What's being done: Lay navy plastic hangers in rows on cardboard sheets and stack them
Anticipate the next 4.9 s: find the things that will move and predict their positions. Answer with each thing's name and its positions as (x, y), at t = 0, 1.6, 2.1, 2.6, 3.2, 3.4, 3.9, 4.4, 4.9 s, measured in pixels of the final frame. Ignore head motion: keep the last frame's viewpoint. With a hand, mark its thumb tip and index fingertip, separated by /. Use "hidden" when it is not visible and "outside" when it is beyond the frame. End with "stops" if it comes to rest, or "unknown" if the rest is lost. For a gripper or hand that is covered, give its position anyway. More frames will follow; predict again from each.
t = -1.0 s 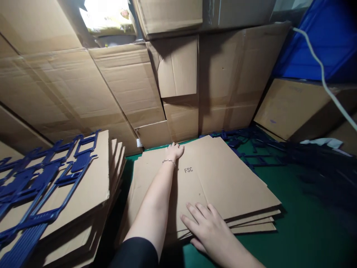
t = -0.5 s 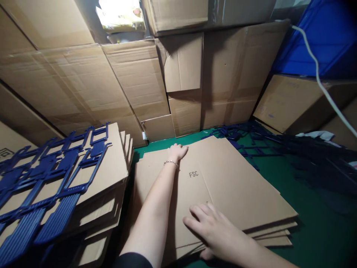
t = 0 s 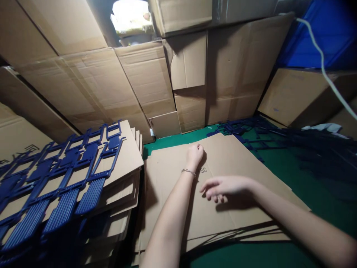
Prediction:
navy plastic hanger: hidden (232, 129) (229, 122) (204, 152) (197, 167) (197, 166) (207, 166) (203, 169) (171, 175)
navy plastic hanger: hidden (228, 129) (226, 122) (206, 161) (204, 176) (208, 168) (225, 152) (233, 148) (227, 152)
navy plastic hanger: hidden hidden (231, 121) (212, 147) (213, 153) (220, 151) (226, 147) (233, 144) (229, 148)
right hand: (208, 196)/(203, 194) (229, 126)/(244, 127) (225, 121)/(236, 122) (205, 155)/(212, 149) (205, 165)/(206, 159) (210, 159)/(212, 154) (231, 147)/(234, 146) (240, 143)/(240, 145) (234, 145)/(236, 144)

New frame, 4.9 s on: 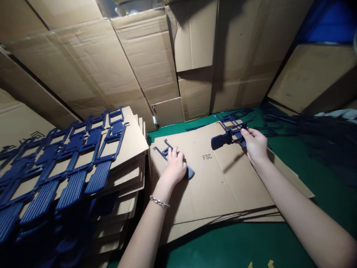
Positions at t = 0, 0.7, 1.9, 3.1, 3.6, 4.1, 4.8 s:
navy plastic hanger: (174, 159) (178, 160) (171, 154) stops
navy plastic hanger: (231, 137) (215, 155) (191, 166) hidden (184, 153) stops
navy plastic hanger: (234, 132) (218, 147) (217, 147) (206, 149) (202, 149) (202, 152) (202, 152)
navy plastic hanger: (198, 127) (198, 127) (198, 127) (198, 127) (198, 127) (198, 127) (228, 130)
left hand: (183, 161)/(185, 159) (195, 188)/(181, 163) (178, 175)/(178, 167) unknown
right hand: (241, 130)/(242, 129) (223, 145)/(226, 145) (194, 190)/(193, 174) (206, 166)/(205, 153) (201, 168)/(200, 154) (201, 125)/(202, 124) (228, 123)/(227, 120)

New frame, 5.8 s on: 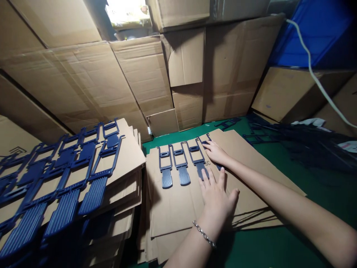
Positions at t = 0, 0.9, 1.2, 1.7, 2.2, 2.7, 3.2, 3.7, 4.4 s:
navy plastic hanger: (229, 123) (234, 114) (227, 137) (204, 159) (197, 158) (197, 163) (195, 153) (195, 151) (195, 157)
navy plastic hanger: (258, 138) hidden hidden (258, 137) (236, 125) (201, 157) (201, 153) (215, 145) (221, 145)
left hand: (239, 188)/(222, 168) (238, 193)/(224, 169) (233, 159)/(203, 140) (203, 148)/(204, 147) (195, 143)/(202, 145) (193, 141)/(204, 143) (203, 144)/(196, 146) (192, 144)/(193, 145) (203, 154)/(191, 145)
right hand: (207, 150)/(203, 145) (238, 115)/(235, 113) (227, 129)/(222, 130) (267, 136)/(260, 135) (242, 120)/(238, 121) (200, 147)/(197, 149) (211, 164)/(198, 159) (215, 143)/(212, 141) (218, 149)/(224, 135)

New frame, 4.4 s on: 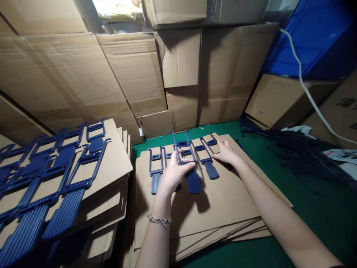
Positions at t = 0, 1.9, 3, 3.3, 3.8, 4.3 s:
navy plastic hanger: (187, 163) (231, 149) stops
navy plastic hanger: hidden hidden (160, 223) (157, 219) (158, 223) (164, 231)
left hand: (196, 162)/(184, 151) (267, 237)/(245, 189) (165, 263)/(171, 236) (166, 256)/(174, 231) (165, 258)/(174, 232) unknown

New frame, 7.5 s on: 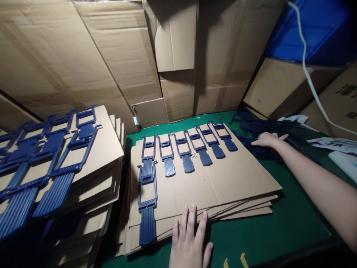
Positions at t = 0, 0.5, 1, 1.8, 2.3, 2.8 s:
bunch of navy plastic hangers: (265, 149) (269, 149) (273, 114) (186, 182) (182, 184) (184, 180)
left hand: (203, 235)/(205, 212) (207, 237)/(206, 213) (201, 232)/(202, 208) (173, 169)/(178, 165) unknown
right hand: (250, 141)/(257, 142) (255, 143)/(261, 144) (260, 112)/(257, 113) (192, 179)/(187, 175) (197, 169)/(189, 172) (218, 235)/(211, 228)

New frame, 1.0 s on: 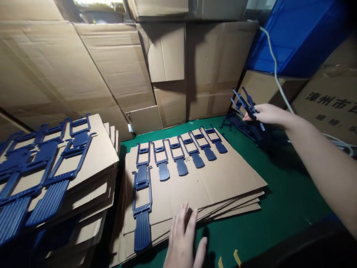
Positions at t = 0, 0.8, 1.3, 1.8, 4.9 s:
bunch of navy plastic hangers: (254, 119) (179, 184) (174, 184) (176, 181) (174, 196)
left hand: (195, 233)/(196, 208) (167, 173)/(172, 169) unknown
right hand: (242, 117)/(240, 118) (184, 180)/(180, 177) (188, 169)/(180, 173) (203, 223)/(200, 222) (260, 134)/(262, 135)

